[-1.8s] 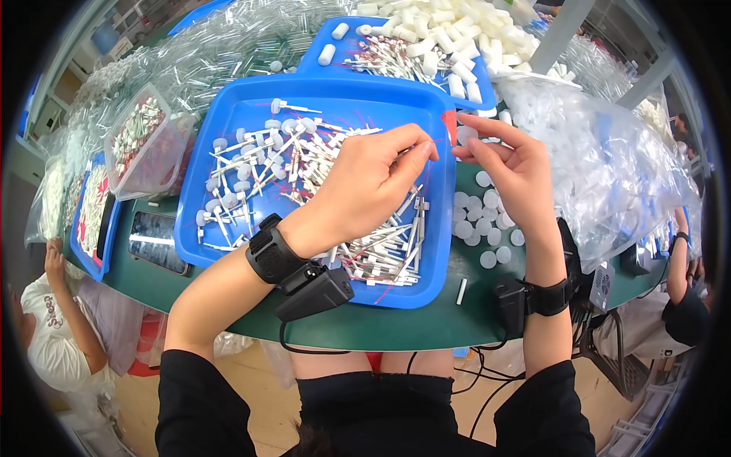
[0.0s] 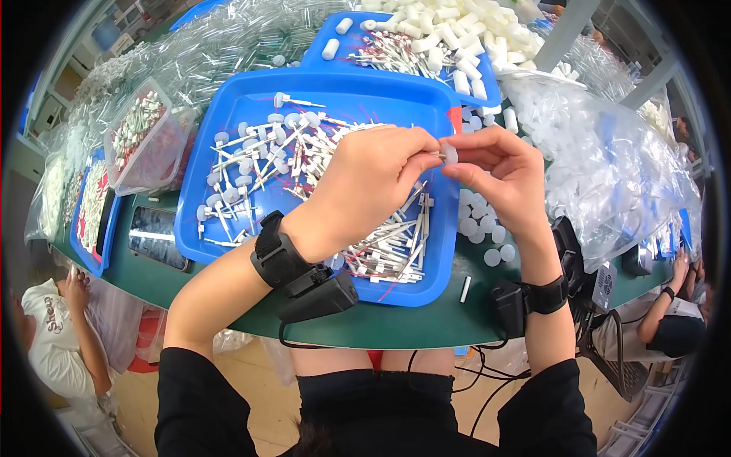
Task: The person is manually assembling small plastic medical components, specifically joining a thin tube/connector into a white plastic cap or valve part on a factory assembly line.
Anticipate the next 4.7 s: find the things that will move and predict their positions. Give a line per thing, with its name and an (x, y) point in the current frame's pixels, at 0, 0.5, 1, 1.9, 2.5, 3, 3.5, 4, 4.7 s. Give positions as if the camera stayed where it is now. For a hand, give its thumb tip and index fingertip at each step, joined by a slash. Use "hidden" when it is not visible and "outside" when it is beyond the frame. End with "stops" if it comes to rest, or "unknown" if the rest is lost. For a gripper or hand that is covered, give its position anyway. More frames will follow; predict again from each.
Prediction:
translucent white round cap: (449, 153) (445, 164) (318, 92) hidden hidden hidden hidden hidden hidden
translucent white round cap: hidden hidden hidden hidden (470, 125) (460, 132) (454, 140) (453, 148) (450, 152)
thin white tube with red wire: hidden (413, 140) (413, 140) hidden hidden hidden hidden hidden (429, 153)
left hand: (425, 157)/(430, 150) (423, 168)/(425, 166) (322, 98)/(313, 96) (400, 156)/(410, 147) (429, 141)/(437, 141) (423, 151)/(434, 160) (432, 148)/(427, 156) (426, 160)/(422, 161) (423, 155)/(434, 138)
right hand: (451, 167)/(453, 141) (444, 176)/(452, 163) (450, 151)/(460, 131) (471, 156)/(471, 141) (481, 130)/(469, 106) (470, 133)/(454, 115) (454, 153)/(457, 124) (450, 165)/(454, 135) (449, 167)/(453, 139)

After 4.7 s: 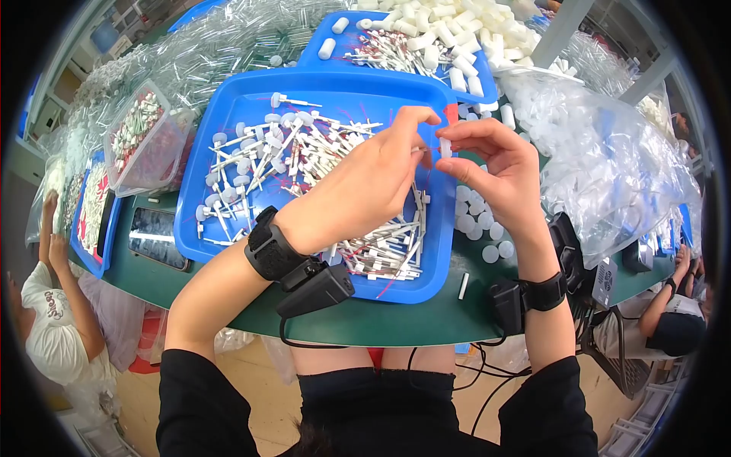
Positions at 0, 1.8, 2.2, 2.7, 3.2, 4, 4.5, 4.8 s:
thin white tube with red wire: hidden (391, 151) (413, 134) (444, 109) (369, 113) (377, 121) (382, 141) (386, 137)
left hand: (418, 152)/(429, 134) (326, 118)/(336, 107) (379, 174)/(398, 172) (423, 135)/(422, 131) (416, 126)/(422, 124) (428, 139)/(426, 134) (419, 116)/(425, 136) (414, 116)/(413, 130)
right hand: (445, 164)/(449, 136) (469, 140)/(472, 121) (457, 169)/(456, 152) (479, 125)/(479, 118) (463, 146)/(462, 119) (455, 157)/(459, 125) (449, 160)/(454, 127) (448, 164)/(454, 127)

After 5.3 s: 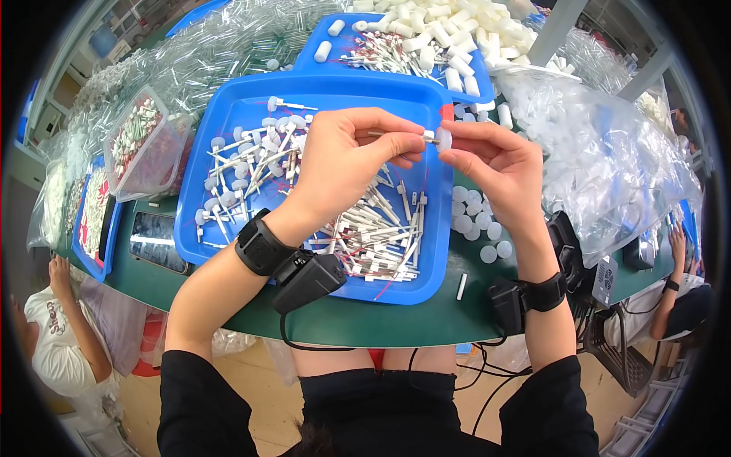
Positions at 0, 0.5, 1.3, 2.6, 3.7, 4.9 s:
translucent white round cap: (443, 139) (440, 146) (388, 82) hidden hidden hidden
thin white tube with red wire: (403, 136) (420, 138) (371, 76) hidden hidden hidden
translucent white round cap: hidden hidden hidden (459, 129) (448, 128) (440, 137)
thin white tube with red wire: (404, 202) (404, 202) (404, 202) (376, 117) (369, 127) (392, 153)
left hand: (414, 136)/(420, 134) (412, 136)/(421, 135) (367, 78)/(367, 76) (418, 123)/(414, 120) (422, 131)/(414, 127) (415, 148)/(420, 130)
right hand: (449, 154)/(448, 130) (443, 158)/(443, 135) (443, 139)/(447, 119) (464, 136)/(459, 117) (458, 137)/(447, 113) (442, 148)/(440, 124)

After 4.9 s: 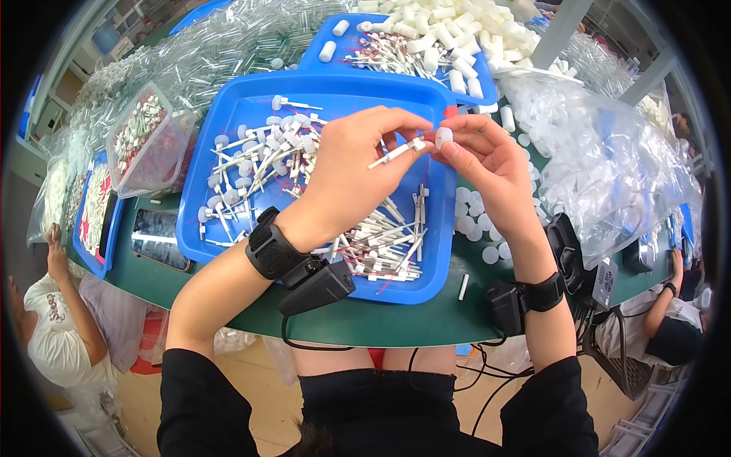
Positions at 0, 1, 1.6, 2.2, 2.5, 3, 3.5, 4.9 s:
thin white tube with red wire: (396, 153) (423, 142) (432, 148) hidden hidden hidden hidden hidden
translucent white round cap: hidden hidden hidden hidden hidden (484, 140) (484, 125) (454, 147)
thin white tube with red wire: hidden hidden hidden hidden hidden (409, 210) (418, 192) hidden
left hand: (419, 149)/(424, 130) (416, 144)/(422, 140) (413, 147)/(428, 145) (422, 192)/(417, 171) (423, 202)/(418, 190) (413, 207)/(392, 193) (415, 205)/(405, 191) (425, 158)/(428, 149)
right hand: (445, 148)/(444, 125) (444, 156)/(444, 130) (445, 160)/(442, 136) (478, 156)/(481, 149) (487, 164)/(490, 156) (483, 142)/(487, 139) (480, 127)/(478, 116) (449, 161)/(452, 139)

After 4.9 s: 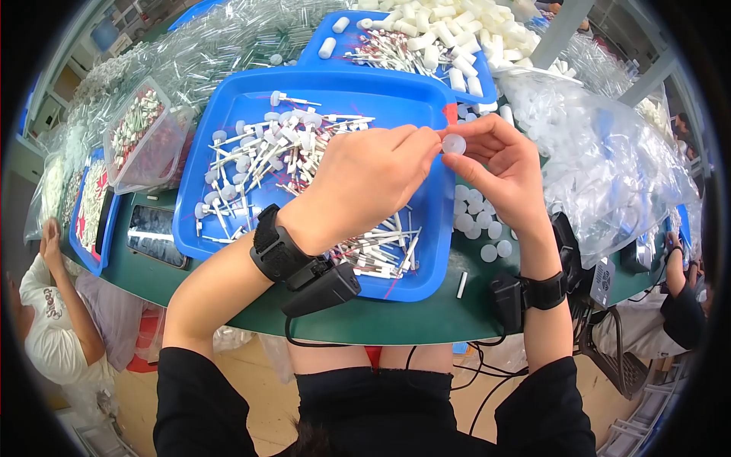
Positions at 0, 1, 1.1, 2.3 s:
left hand: (425, 155)/(428, 147) (424, 163)/(418, 164) stops

